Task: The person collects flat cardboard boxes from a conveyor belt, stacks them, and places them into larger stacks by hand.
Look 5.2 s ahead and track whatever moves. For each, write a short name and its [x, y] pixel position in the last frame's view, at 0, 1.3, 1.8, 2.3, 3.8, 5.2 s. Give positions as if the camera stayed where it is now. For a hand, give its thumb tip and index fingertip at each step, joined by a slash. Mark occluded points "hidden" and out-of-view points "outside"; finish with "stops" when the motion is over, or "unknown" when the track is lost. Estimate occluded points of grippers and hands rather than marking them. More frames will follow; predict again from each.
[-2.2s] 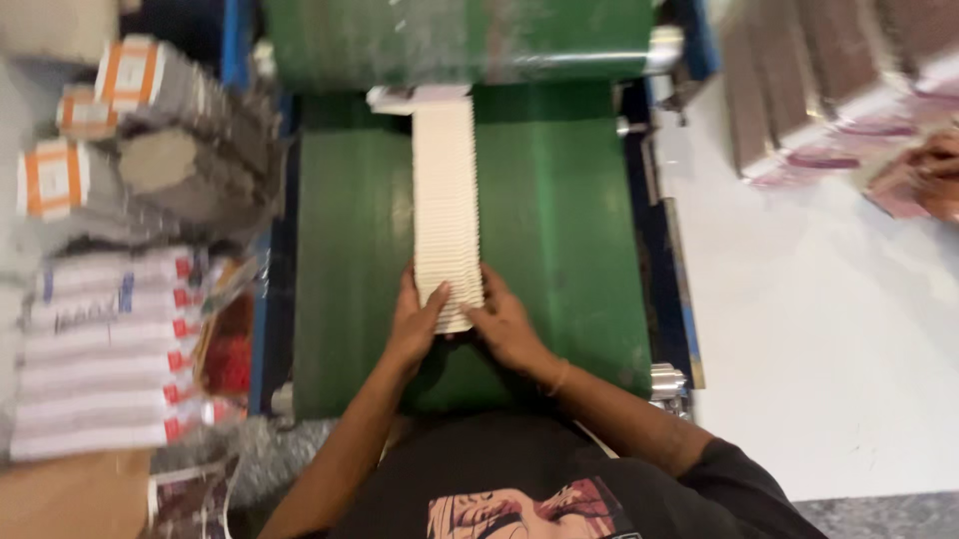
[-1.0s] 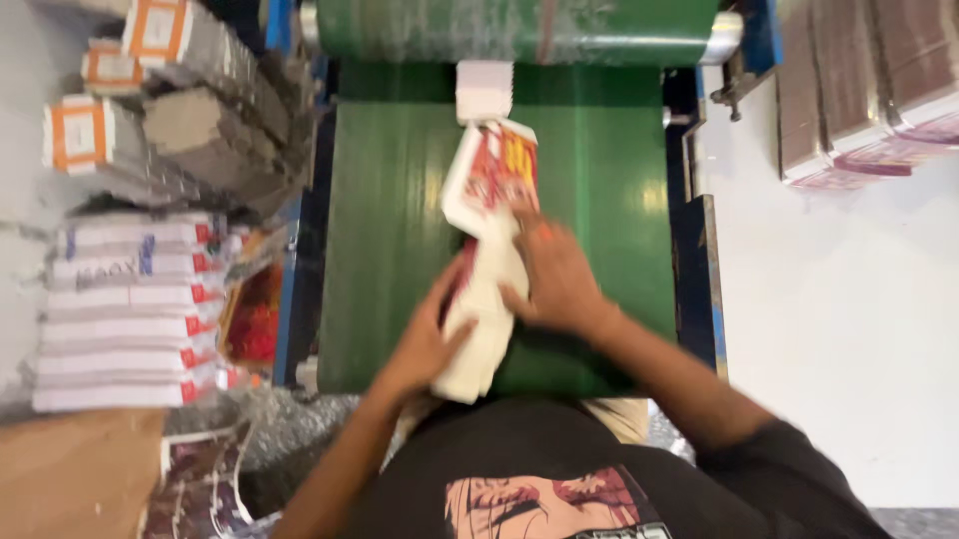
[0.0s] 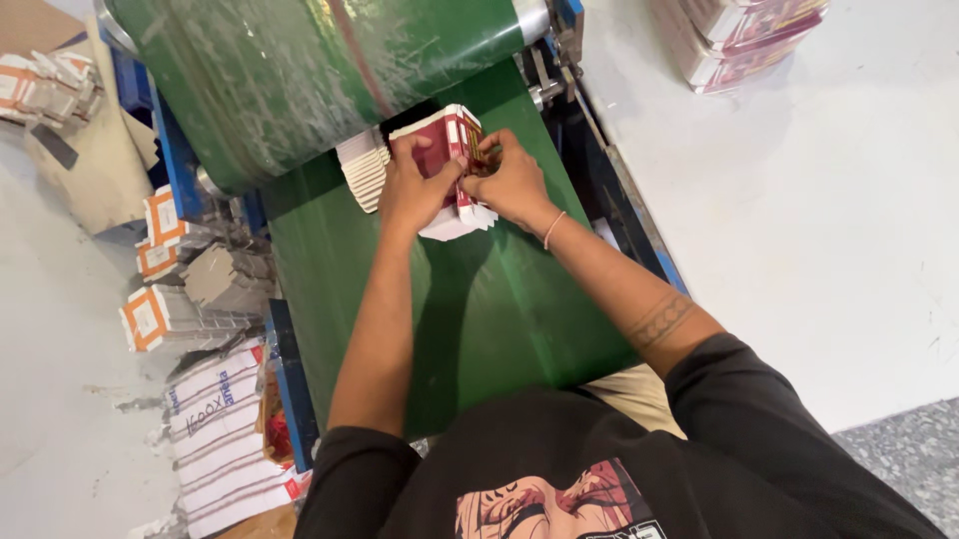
stack of flat maroon cartons: [445, 168] [452, 148] [529, 314] [512, 363] [519, 254] [831, 241]
left hand: [465, 159]/[422, 138] [440, 139]/[438, 119] [477, 313]/[495, 310] [473, 354]/[495, 315] [486, 342]/[466, 338] [377, 321]/[353, 301]
right hand: [465, 181]/[487, 150] [434, 158]/[473, 113] [536, 345]/[500, 314] [546, 381]/[499, 372] [526, 270]/[505, 266] [441, 288]/[437, 270]

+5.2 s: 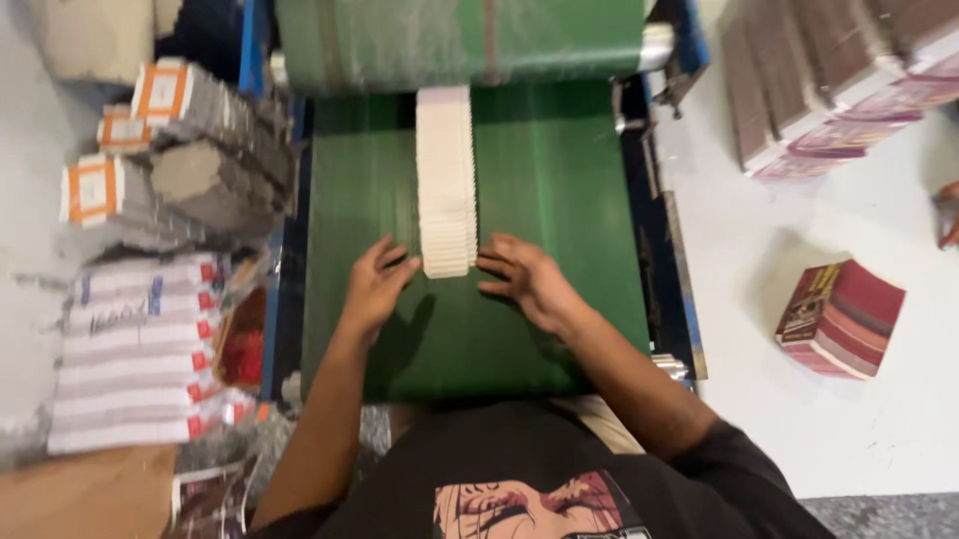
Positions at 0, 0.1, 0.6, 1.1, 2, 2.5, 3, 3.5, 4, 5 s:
stack of flat maroon cartons: [447, 183] [444, 188] [423, 167] [427, 168] [443, 176] [435, 177] [433, 184] [439, 190] [540, 133] [566, 220]
left hand: [414, 262]/[389, 236] [416, 261]/[393, 239] [424, 166]/[392, 152] [427, 174]/[402, 156] [438, 194]/[412, 177] [440, 194]/[405, 172] [435, 201]/[404, 176] [431, 196]/[414, 173] [524, 204]/[511, 114] [489, 231]/[496, 224]
right hand: [505, 246]/[494, 232] [482, 241]/[472, 241] [429, 162]/[448, 134] [435, 169]/[453, 147] [447, 187]/[470, 161] [447, 189]/[463, 162] [450, 167]/[462, 125] [437, 167]/[442, 134] [540, 206]/[579, 112] [587, 236]/[572, 189]

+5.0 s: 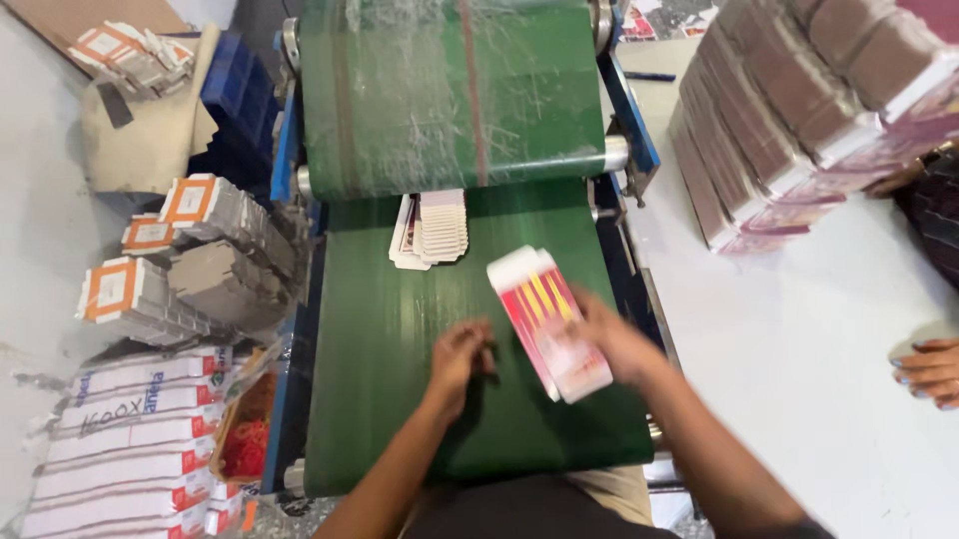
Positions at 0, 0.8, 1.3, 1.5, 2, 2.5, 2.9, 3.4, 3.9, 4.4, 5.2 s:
stack of flat maroon cartons: [548, 325] [547, 454] [548, 444] [562, 417] [635, 379] [820, 418] [839, 428] stops
stack of flat maroon cartons: [430, 229] [430, 229] [430, 229] [430, 229] [430, 229] [430, 229] [432, 295] [442, 307] [444, 314] [449, 324] [454, 325]
left hand: [481, 333]/[487, 326] [508, 394]/[526, 385] [515, 429]/[542, 381] [543, 440]/[553, 418] [521, 457]/[530, 436] [379, 315]/[358, 295] [393, 322]/[386, 313] [399, 315]/[396, 318] [421, 318]/[434, 321] [426, 321]/[425, 325] [429, 324]/[435, 339]
right hand: [568, 340]/[553, 295] [601, 466]/[559, 437] [563, 478]/[549, 394] [580, 437]/[560, 396] [656, 379]/[642, 367] [792, 402]/[812, 398] [471, 311]/[471, 312] [462, 303]/[443, 302] [454, 313]/[457, 321] [459, 316]/[475, 315] [469, 307]/[448, 308]

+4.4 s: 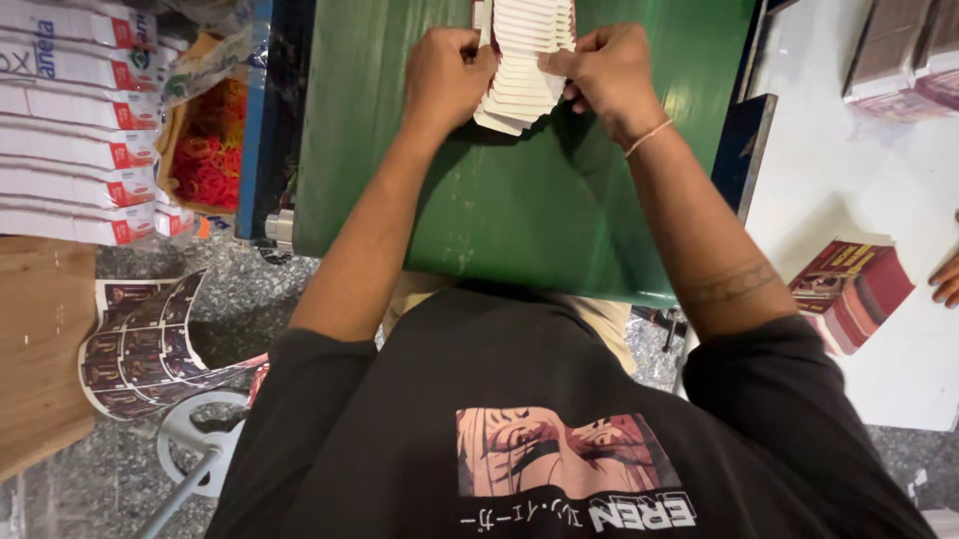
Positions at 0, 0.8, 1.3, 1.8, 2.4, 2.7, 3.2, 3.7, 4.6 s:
stack of flat maroon cartons: [524, 63] [536, 67] [524, 75] [538, 44] outside outside outside outside [624, 281]
left hand: [494, 45]/[487, 51] [498, 53]/[498, 80] [485, 84]/[491, 90] [503, 69]/[489, 14] outside outside [644, 68]/outside outside [552, 208]/[564, 206]
right hand: [546, 54]/[568, 61] [577, 46]/[539, 36] [543, 80]/[532, 91] [537, 89]/[598, 31] outside outside [662, 78]/outside [630, 73]/outside [671, 308]/[630, 204]

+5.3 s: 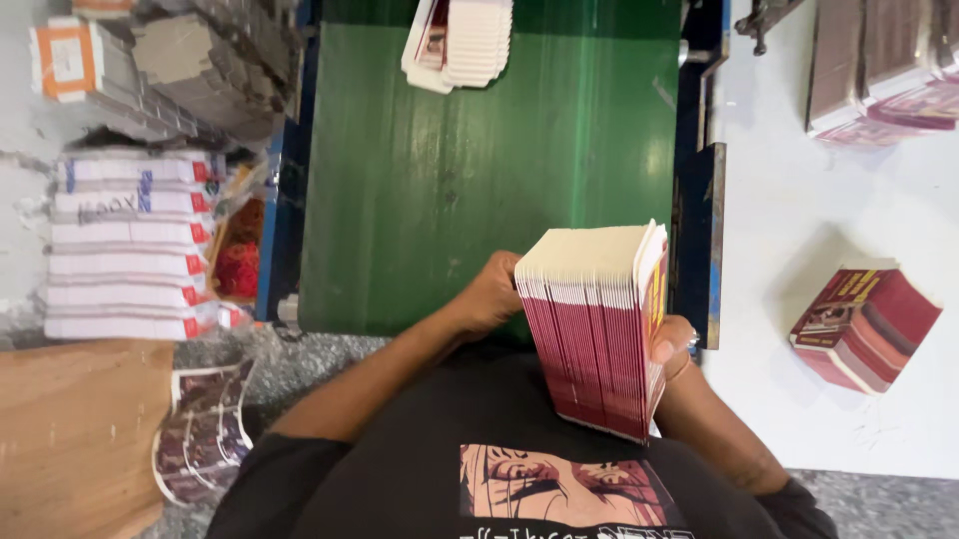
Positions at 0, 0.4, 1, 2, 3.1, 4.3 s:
stack of flat maroon cartons: [595, 329] [600, 307] [624, 257] [810, 231] [821, 233] [821, 233]
stack of flat maroon cartons: [457, 42] [457, 42] [457, 42] [457, 42] [485, 74] [498, 91]
left hand: [554, 301]/[563, 293] [451, 188]/[518, 152] [608, 304]/[601, 279] [420, 117]/[399, 92] [445, 100]/[423, 107] [463, 121]/[468, 117]
right hand: [661, 350]/[588, 252] [636, 347]/[608, 265] [642, 286]/[608, 257] [791, 214]/[879, 217] [512, 95]/[487, 92] [498, 149]/[535, 105]

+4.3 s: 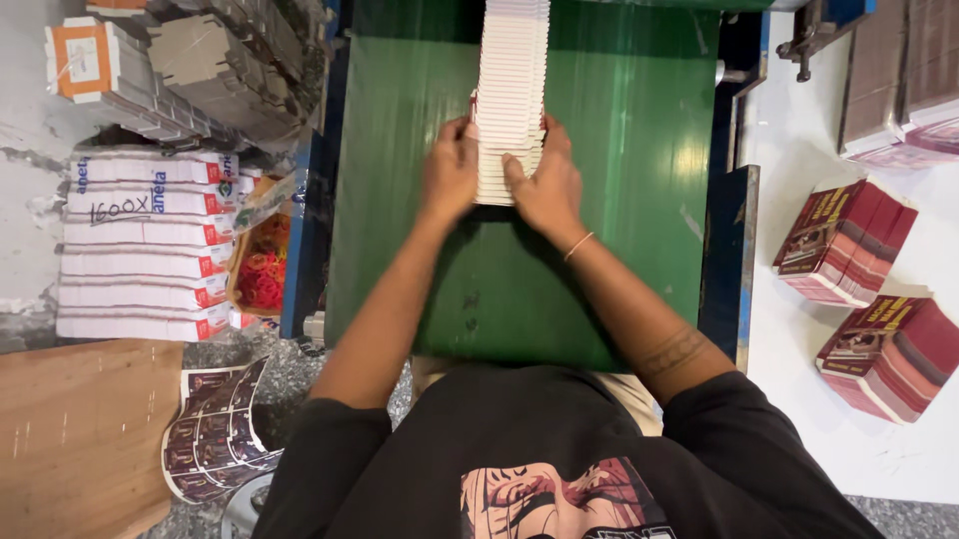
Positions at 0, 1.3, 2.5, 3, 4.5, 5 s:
stack of flat maroon cartons: [509, 105] [504, 138] [632, 132] [627, 147] [601, 92] [606, 386]
small bunch of flat cartons: hidden outside [497, 51] [499, 41] hidden hidden
left hand: [471, 129]/[475, 124] [480, 127]/[475, 106] [529, 78]/[434, 40] [493, 7]/[490, 28] [578, 110]/[575, 60] [569, 312]/[585, 280]
right hand: [508, 161]/[546, 114] [506, 124]/[524, 65] [602, 132]/[679, 78] [598, 160]/[673, 114] [575, 98]/[640, 68] [652, 403]/[594, 329]

